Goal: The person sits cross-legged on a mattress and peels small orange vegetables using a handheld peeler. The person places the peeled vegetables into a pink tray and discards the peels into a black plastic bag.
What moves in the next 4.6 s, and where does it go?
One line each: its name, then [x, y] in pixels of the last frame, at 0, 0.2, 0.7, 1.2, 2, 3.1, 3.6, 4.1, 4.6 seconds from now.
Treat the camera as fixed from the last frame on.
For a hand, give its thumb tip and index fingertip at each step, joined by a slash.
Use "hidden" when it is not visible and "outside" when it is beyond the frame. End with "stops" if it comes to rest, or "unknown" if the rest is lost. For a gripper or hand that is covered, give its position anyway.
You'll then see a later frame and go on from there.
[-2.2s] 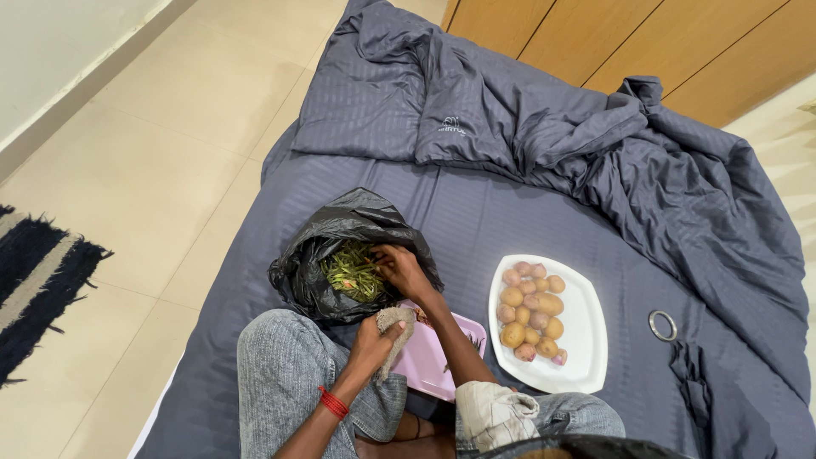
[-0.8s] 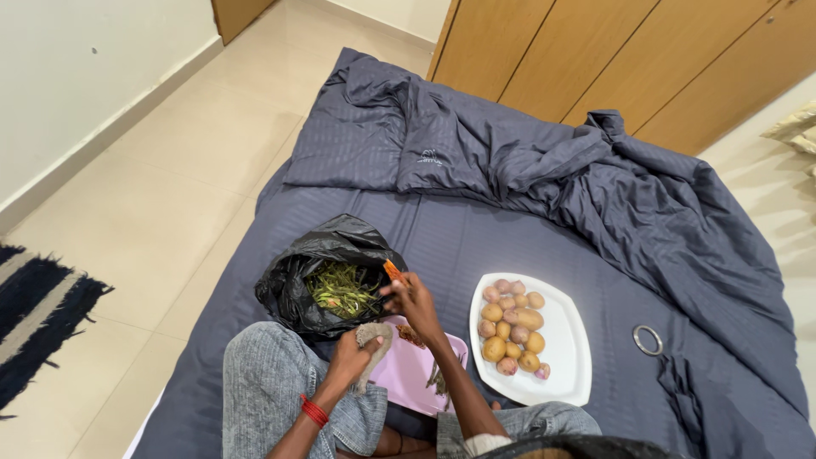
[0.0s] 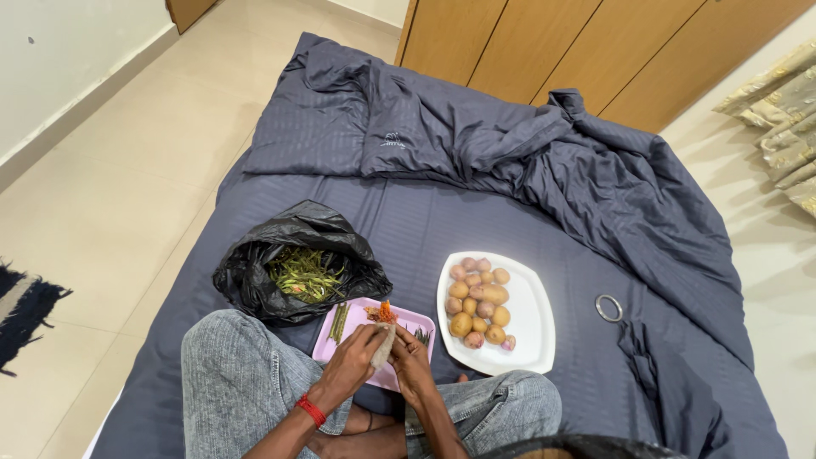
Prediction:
left hand: [372, 358]/[385, 329] [375, 353]/[388, 330] [380, 351]/[390, 328] [378, 345]/[390, 320] [382, 347]/[397, 324] [383, 350]/[395, 328] [385, 352]/[398, 329] [381, 343]/[391, 320] [375, 336]/[387, 316]

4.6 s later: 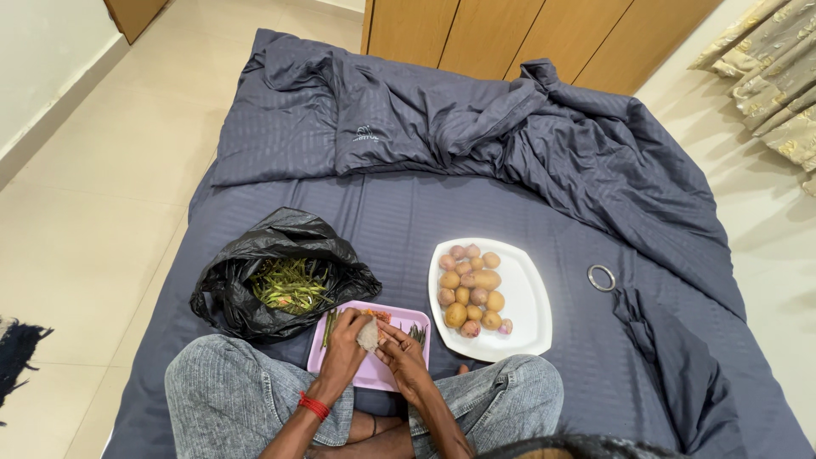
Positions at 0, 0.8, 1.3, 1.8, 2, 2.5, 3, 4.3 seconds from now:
left hand: [361, 339]/[371, 317] [365, 342]/[372, 320] [364, 346]/[374, 321] [359, 346]/[371, 321] [365, 356]/[376, 329] [364, 349]/[374, 329] stops

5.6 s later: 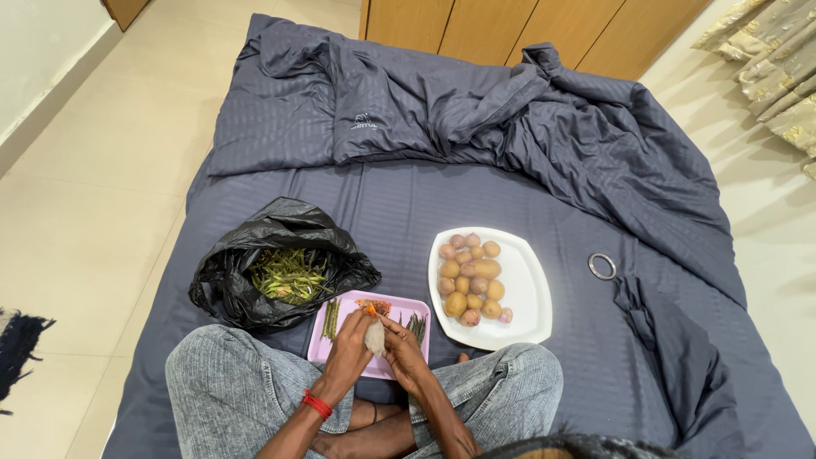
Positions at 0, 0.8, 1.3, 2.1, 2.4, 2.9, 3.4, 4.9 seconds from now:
right hand: [381, 330]/[375, 313] [387, 331]/[379, 311] [387, 333]/[379, 314] [387, 323]/[387, 306] [384, 329]/[381, 307] [383, 333]/[378, 308] [386, 333]/[382, 303] [393, 344]/[391, 324]

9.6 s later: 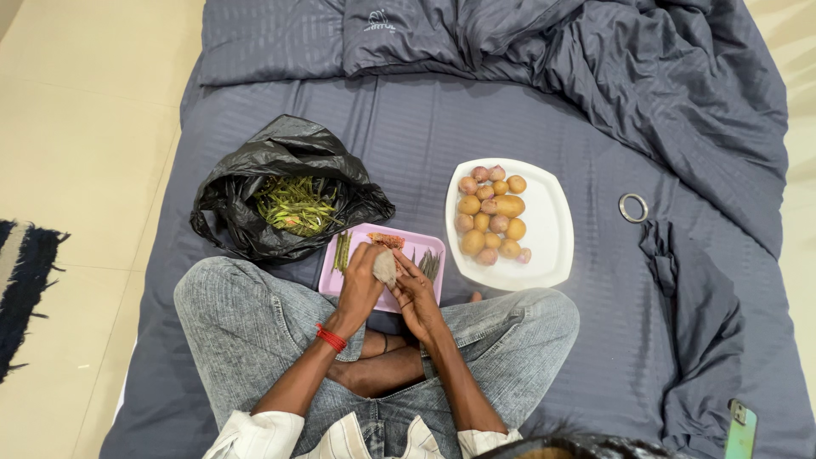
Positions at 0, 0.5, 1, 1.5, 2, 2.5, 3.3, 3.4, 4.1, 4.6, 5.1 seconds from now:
beige cloth: [385, 266] [390, 275] [397, 282] [390, 274] [381, 263] [389, 267] [390, 276] [384, 265] [382, 271] [379, 268] [384, 273]
left hand: [374, 279]/[387, 249] [381, 285]/[393, 255] [384, 290]/[400, 261] [390, 281]/[396, 255] [370, 274]/[380, 246] [382, 277]/[390, 249] [380, 284]/[392, 254] [373, 274]/[386, 245] [372, 281]/[385, 251] [371, 276]/[382, 248] [378, 279]/[389, 251]

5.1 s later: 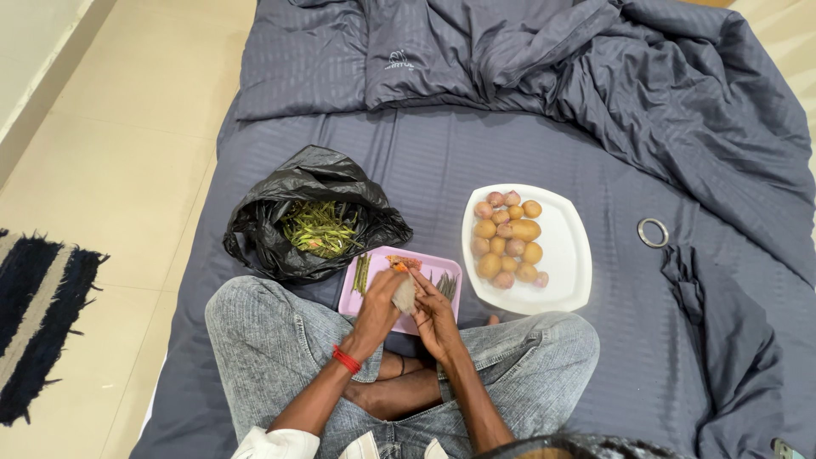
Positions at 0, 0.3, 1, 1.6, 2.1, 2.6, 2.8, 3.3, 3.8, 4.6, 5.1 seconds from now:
beige cloth: [404, 295] [399, 283] [377, 280] [361, 290] [356, 291] [357, 291] [356, 289] [355, 288] [355, 288] [377, 286] [386, 292]
small orange chili pepper: [400, 268] [400, 272] [398, 282] [406, 268] [394, 264] [382, 263] hidden hidden hidden hidden hidden
thin green chili pepper: hidden hidden hidden hidden hidden hidden hidden hidden hidden [413, 252] [402, 265]
left hand: [398, 300]/[408, 273] [388, 294]/[401, 266] [371, 278]/[378, 256] [364, 273]/[359, 270] [361, 270]/[357, 267] [361, 269]/[354, 264] [358, 267]/[353, 264] [356, 268]/[354, 265] [357, 268]/[354, 266] [373, 267]/[375, 264] [386, 275]/[388, 272]
right hand: [420, 295]/[412, 271] [418, 298]/[411, 275] [415, 299]/[407, 276] [414, 274]/[418, 267] [407, 264]/[411, 261] [384, 247]/[384, 244] [355, 230]/[349, 223] [353, 220]/[339, 215] [348, 217]/[339, 209] [421, 256]/[425, 250] [410, 279]/[410, 274]

